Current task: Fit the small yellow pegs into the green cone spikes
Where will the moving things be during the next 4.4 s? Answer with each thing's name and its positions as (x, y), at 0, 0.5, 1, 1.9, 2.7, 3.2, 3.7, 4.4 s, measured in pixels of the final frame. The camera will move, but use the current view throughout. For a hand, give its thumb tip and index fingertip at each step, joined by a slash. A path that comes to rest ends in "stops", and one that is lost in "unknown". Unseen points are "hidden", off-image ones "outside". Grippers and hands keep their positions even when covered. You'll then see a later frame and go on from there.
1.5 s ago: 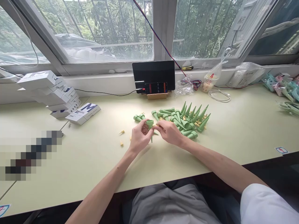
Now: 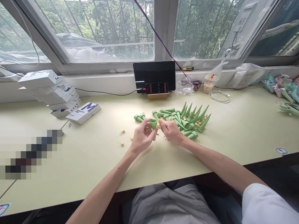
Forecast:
right hand: (159, 120)/(166, 131) (159, 121)/(162, 129) (157, 124)/(159, 129) (157, 124)/(158, 127) (156, 126)/(157, 130) (156, 125)/(159, 132) stops

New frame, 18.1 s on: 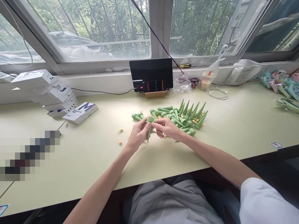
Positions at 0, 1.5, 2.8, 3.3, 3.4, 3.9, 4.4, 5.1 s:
green cone spike: (149, 127) (154, 134) (153, 136) stops
left hand: (154, 122)/(155, 120) (158, 132)/(155, 129) (147, 122)/(147, 123) (149, 124)/(149, 124) (149, 124)/(149, 124) (150, 124)/(150, 125) (150, 119)/(149, 122) (151, 121)/(149, 125)
right hand: (152, 124)/(155, 131) (160, 114)/(163, 123) (161, 117)/(160, 119) (161, 119)/(162, 124) (161, 120)/(162, 124) (161, 119)/(162, 122) (154, 122)/(154, 124) (152, 127)/(151, 125)

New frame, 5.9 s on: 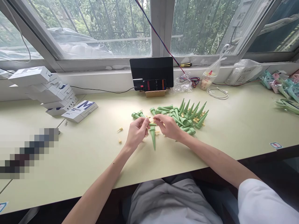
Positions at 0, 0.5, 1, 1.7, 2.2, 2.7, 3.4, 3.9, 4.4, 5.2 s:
green cone spike: (153, 136) (153, 136) (153, 136) (153, 136) (150, 130) (148, 128) stops
left hand: (150, 118)/(150, 125) (152, 121)/(152, 126) (153, 124)/(153, 126) (154, 129)/(154, 130) (153, 122)/(150, 123) (150, 119)/(146, 119) (147, 118)/(143, 118) (147, 117)/(143, 118) (147, 118)/(144, 119) (149, 118)/(145, 120)

